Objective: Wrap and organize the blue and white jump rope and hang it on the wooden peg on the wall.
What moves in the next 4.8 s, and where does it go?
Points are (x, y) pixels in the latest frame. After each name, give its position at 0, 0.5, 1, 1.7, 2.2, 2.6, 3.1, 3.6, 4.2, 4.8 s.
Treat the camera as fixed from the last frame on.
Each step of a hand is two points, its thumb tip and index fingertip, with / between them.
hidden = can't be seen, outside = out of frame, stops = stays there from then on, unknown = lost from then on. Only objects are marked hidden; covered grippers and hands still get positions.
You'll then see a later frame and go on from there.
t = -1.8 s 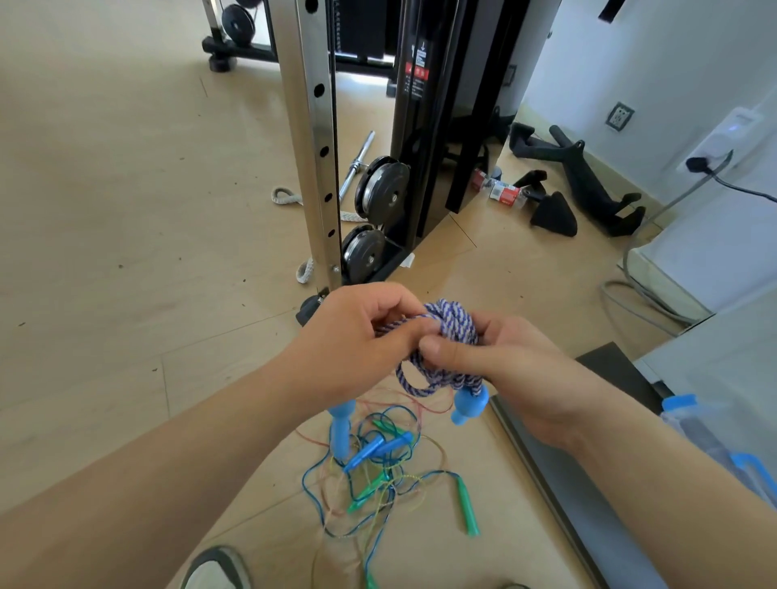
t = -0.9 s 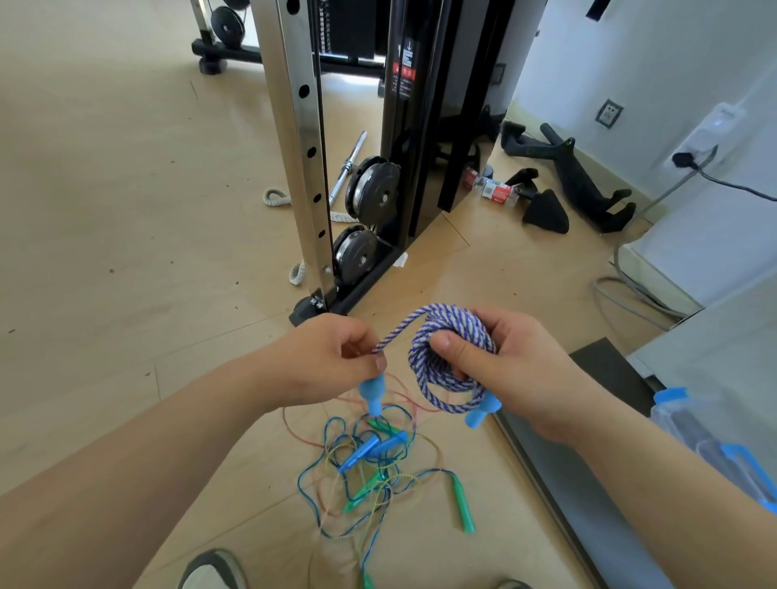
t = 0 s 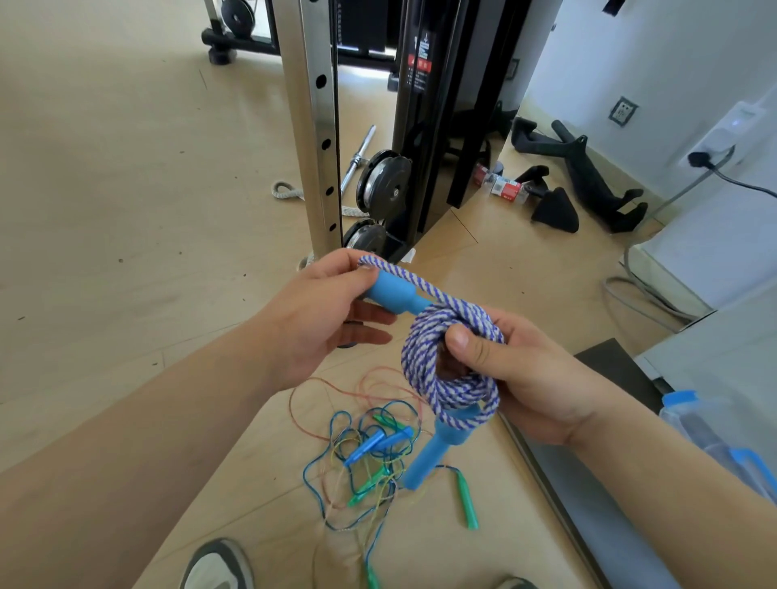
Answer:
blue and white jump rope: (449, 359) (455, 369) (451, 364) (471, 345) (452, 393) (434, 377) (437, 370) (443, 371) (461, 359) (451, 327)
left hand: (370, 273)/(389, 278) (377, 248)/(377, 282) (449, 345)/(460, 345) (443, 372)/(447, 320) (374, 296)/(371, 287) (366, 279)/(377, 287) (398, 299)/(402, 300) (455, 319)/(471, 354) (457, 395)/(431, 383) (457, 391)/(442, 384)
right hand: (438, 337)/(426, 337) (431, 381)/(434, 359) (439, 373)/(429, 344) (454, 314)/(473, 324) (431, 368)/(456, 372) (428, 347)/(435, 353) (432, 340)/(442, 351) (423, 344)/(445, 341) (440, 337)/(482, 338) (426, 326)/(464, 327)

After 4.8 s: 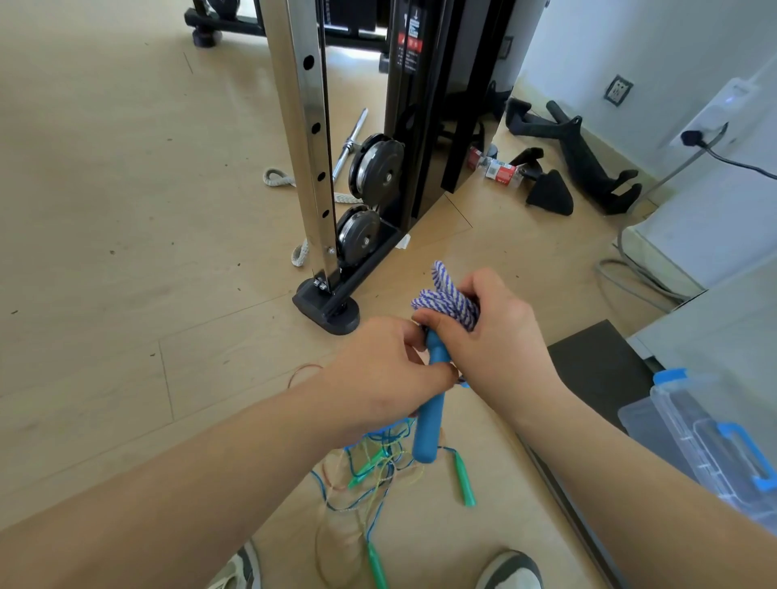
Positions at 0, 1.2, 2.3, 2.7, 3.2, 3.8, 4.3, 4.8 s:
blue and white jump rope: (444, 311) (425, 349) (406, 343) (407, 355) (443, 368) (467, 373) (437, 338) (426, 330)
left hand: (451, 373)/(437, 367) (396, 383)/(449, 321) (408, 322)/(403, 344) (408, 342)/(396, 351) (452, 349)/(455, 368) (474, 360)/(483, 378) (437, 340)/(436, 329) (417, 340)/(422, 318)
right hand: (420, 311)/(457, 311) (431, 364)/(425, 340) (456, 392)/(450, 380) (464, 289)/(439, 311) (451, 301)/(452, 294) (501, 264)/(502, 289) (467, 266)/(498, 245) (459, 279)/(462, 247)

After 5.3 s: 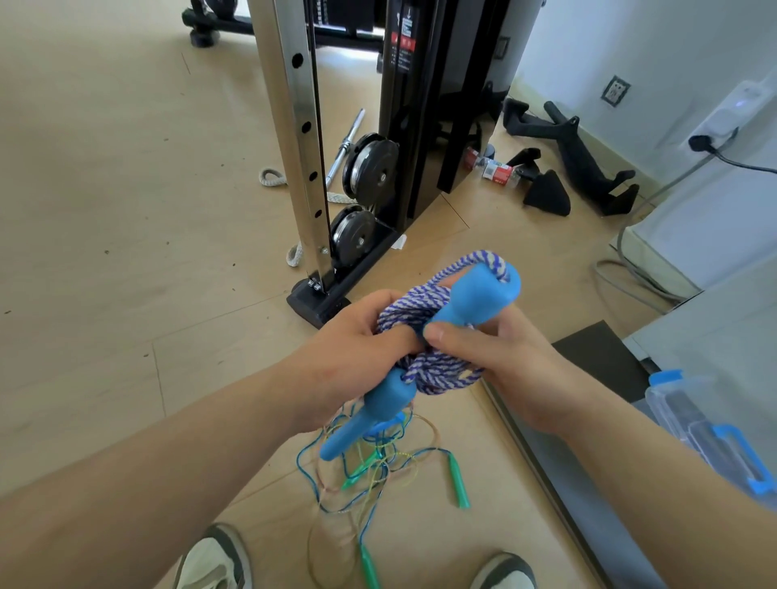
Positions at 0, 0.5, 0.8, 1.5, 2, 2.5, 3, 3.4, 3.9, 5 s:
blue and white jump rope: (430, 335) (429, 330) (427, 341) (429, 347) (410, 340) (408, 341) (414, 325) (401, 316) (412, 325) (410, 349)
left hand: (422, 336)/(428, 323) (419, 356)/(408, 340) (429, 348)/(424, 343) (411, 348)/(402, 341) (393, 322)/(392, 326) (390, 334)/(386, 324) (399, 340)/(397, 312) (402, 331)/(400, 302) (423, 321)/(429, 313) (404, 351)/(402, 324)
right hand: (432, 330)/(423, 294) (424, 339)/(418, 323) (427, 361)/(409, 334) (447, 331)/(403, 315) (433, 316)/(396, 314) (423, 329)/(393, 309) (477, 287)/(412, 295) (441, 317)/(422, 280) (429, 319)/(427, 289) (453, 380)/(397, 326)

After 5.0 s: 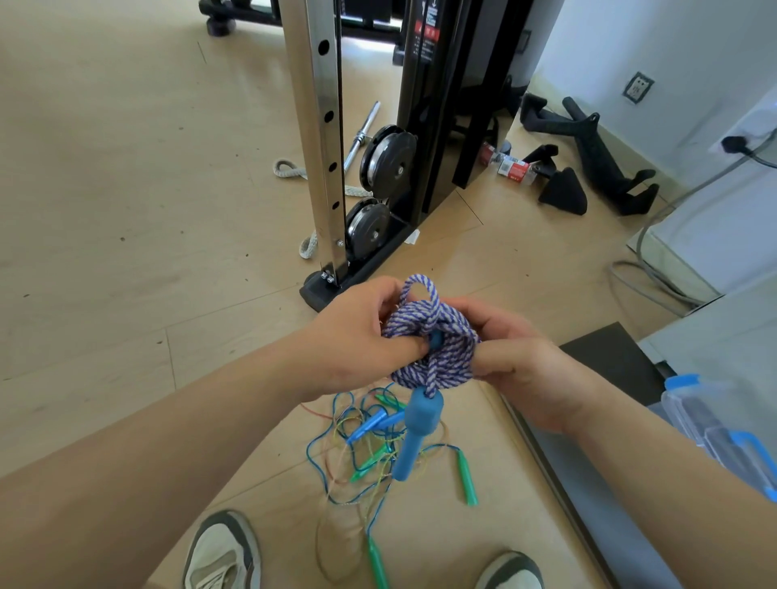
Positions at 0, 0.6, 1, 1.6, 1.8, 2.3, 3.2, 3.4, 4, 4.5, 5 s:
blue and white jump rope: (432, 344) (412, 338) (425, 358) (471, 303) (519, 263) hidden hidden hidden hidden outside outside
left hand: (426, 345)/(424, 317) (399, 323)/(410, 311) (414, 339)/(429, 327) (470, 337)/(484, 306) (518, 281)/(517, 267) outside unknown
right hand: (475, 376)/(418, 320) (459, 369)/(442, 340) (421, 377)/(415, 347) (477, 294)/(465, 301) (528, 265)/(518, 260) unknown

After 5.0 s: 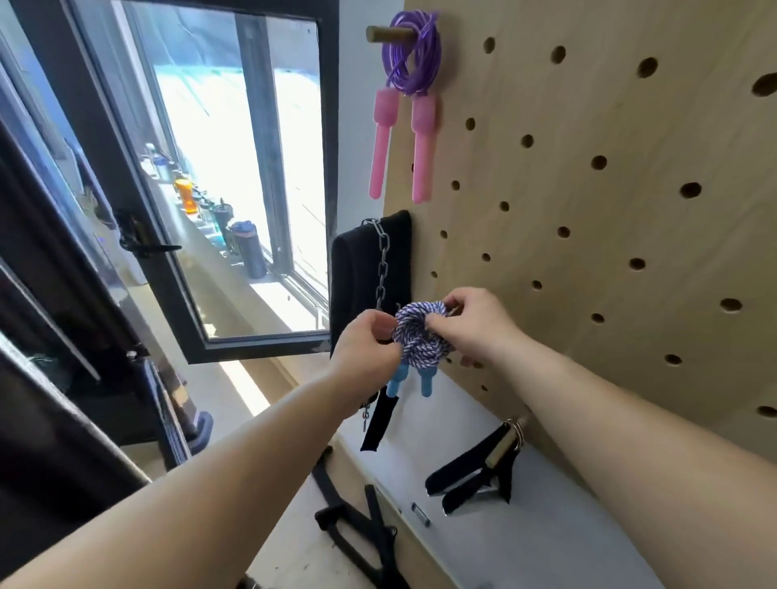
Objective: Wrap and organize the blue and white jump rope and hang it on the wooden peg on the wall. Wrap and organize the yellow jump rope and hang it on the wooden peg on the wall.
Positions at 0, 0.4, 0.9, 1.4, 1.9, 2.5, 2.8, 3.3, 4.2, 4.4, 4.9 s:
blue and white jump rope: (421, 335) (425, 338) (452, 323) (457, 324) (400, 454) hidden hidden hidden hidden hidden hidden
left hand: (404, 346)/(399, 324) (419, 340)/(402, 331) (427, 325)/(447, 314) (397, 355)/(395, 342) outside unknown
right hand: (429, 316)/(437, 317) (421, 319)/(435, 316) (460, 307)/(471, 303) (441, 338)/(446, 345) outside unknown

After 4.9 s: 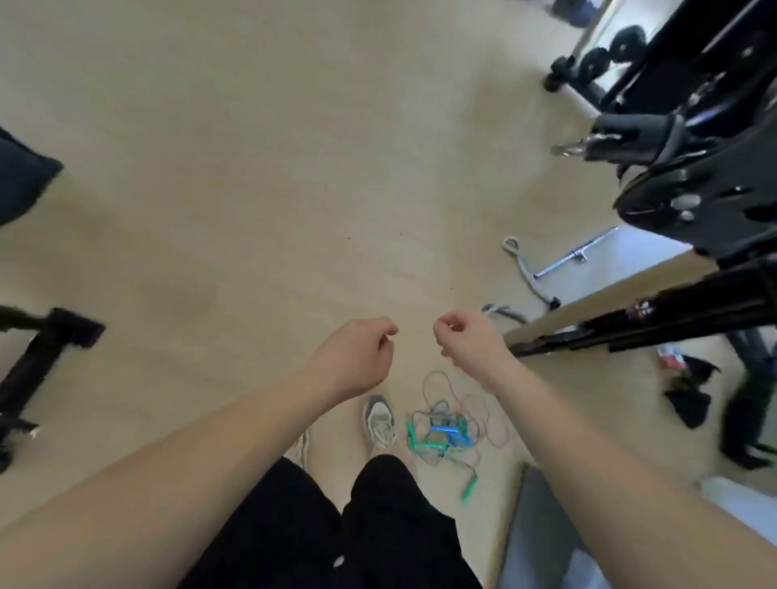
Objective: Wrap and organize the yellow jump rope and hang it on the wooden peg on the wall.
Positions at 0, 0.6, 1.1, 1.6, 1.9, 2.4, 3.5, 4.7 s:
yellow jump rope with blue handles: (447, 442) (447, 442) (447, 442) (434, 432) (443, 429) (467, 430) (542, 415) (518, 421)
left hand: (385, 337)/(393, 327) (456, 425)/(458, 425) (422, 437)/(427, 430) (430, 426)/(435, 418) (439, 421)/(438, 420) (483, 423)/(482, 425) (530, 420)/(523, 429) (515, 419)/(513, 426)
right hand: (434, 326)/(433, 333) (496, 429)/(494, 431) (451, 444)/(451, 442) (444, 432)/(443, 418) (452, 425)/(453, 419) (469, 437)/(472, 423) (545, 432)/(533, 428) (521, 424)/(507, 422)

